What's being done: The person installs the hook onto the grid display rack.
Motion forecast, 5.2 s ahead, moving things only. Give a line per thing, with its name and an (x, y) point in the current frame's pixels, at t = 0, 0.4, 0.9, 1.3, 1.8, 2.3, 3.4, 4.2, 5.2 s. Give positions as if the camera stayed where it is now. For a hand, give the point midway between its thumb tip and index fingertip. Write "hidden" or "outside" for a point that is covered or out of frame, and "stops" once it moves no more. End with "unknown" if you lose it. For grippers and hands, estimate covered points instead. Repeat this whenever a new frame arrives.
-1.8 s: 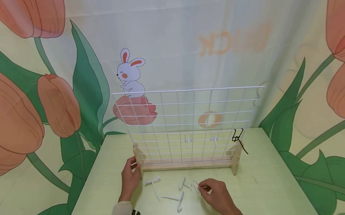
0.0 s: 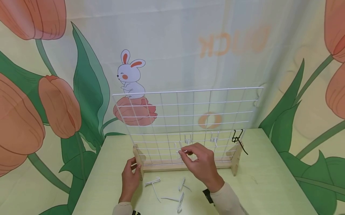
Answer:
white wire hook: (181, 152) (171, 148) (162, 146) (161, 142) (161, 140) (161, 140) stops
right hand: (180, 149) (170, 146) (162, 144) (161, 140) (160, 140) (159, 142) (165, 152) (176, 165) (184, 178)

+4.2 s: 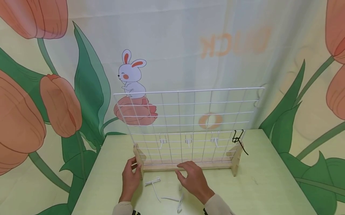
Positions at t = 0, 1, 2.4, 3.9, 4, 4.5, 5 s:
white wire hook: (181, 188) (181, 188) (184, 186) (185, 180) (185, 180) (183, 176) (177, 170)
right hand: (176, 165) (184, 178) (186, 181) (186, 172) (186, 171) (183, 169) (176, 166)

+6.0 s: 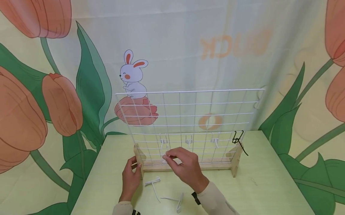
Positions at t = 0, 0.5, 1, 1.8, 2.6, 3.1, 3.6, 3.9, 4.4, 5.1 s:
white wire hook: (164, 156) (155, 149) (145, 144) (135, 138) (134, 140) (135, 141) stops
right hand: (165, 154) (156, 147) (146, 143) (136, 137) (136, 140) (136, 143) (136, 146) (136, 147) (139, 152) (164, 169)

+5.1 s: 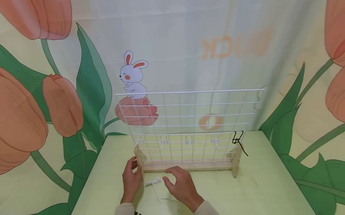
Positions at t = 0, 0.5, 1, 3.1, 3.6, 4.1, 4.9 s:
right hand: (164, 170) (174, 182) (177, 190) (174, 204) (177, 192) (176, 192) (177, 198)

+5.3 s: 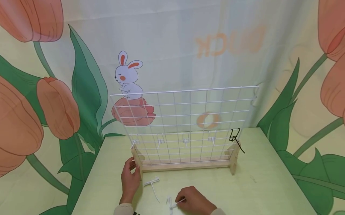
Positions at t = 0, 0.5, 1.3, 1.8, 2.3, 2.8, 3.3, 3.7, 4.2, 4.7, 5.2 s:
white wire hook: (172, 206) (173, 206) (177, 202) (180, 194) (185, 183) (192, 171) (203, 163) (214, 159) (221, 155) stops
right hand: (176, 195) (176, 193) (178, 189) (181, 182) (186, 173) (195, 163) (206, 157) (215, 153) (220, 150) (220, 148) (219, 151)

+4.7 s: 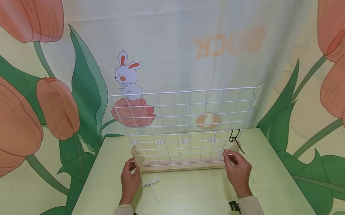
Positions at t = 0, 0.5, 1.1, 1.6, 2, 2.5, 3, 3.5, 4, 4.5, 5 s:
right hand: (220, 148) (219, 151) (219, 154) (219, 156) (220, 159) (220, 162) (210, 169) (195, 173) (179, 174) (166, 172) (161, 173)

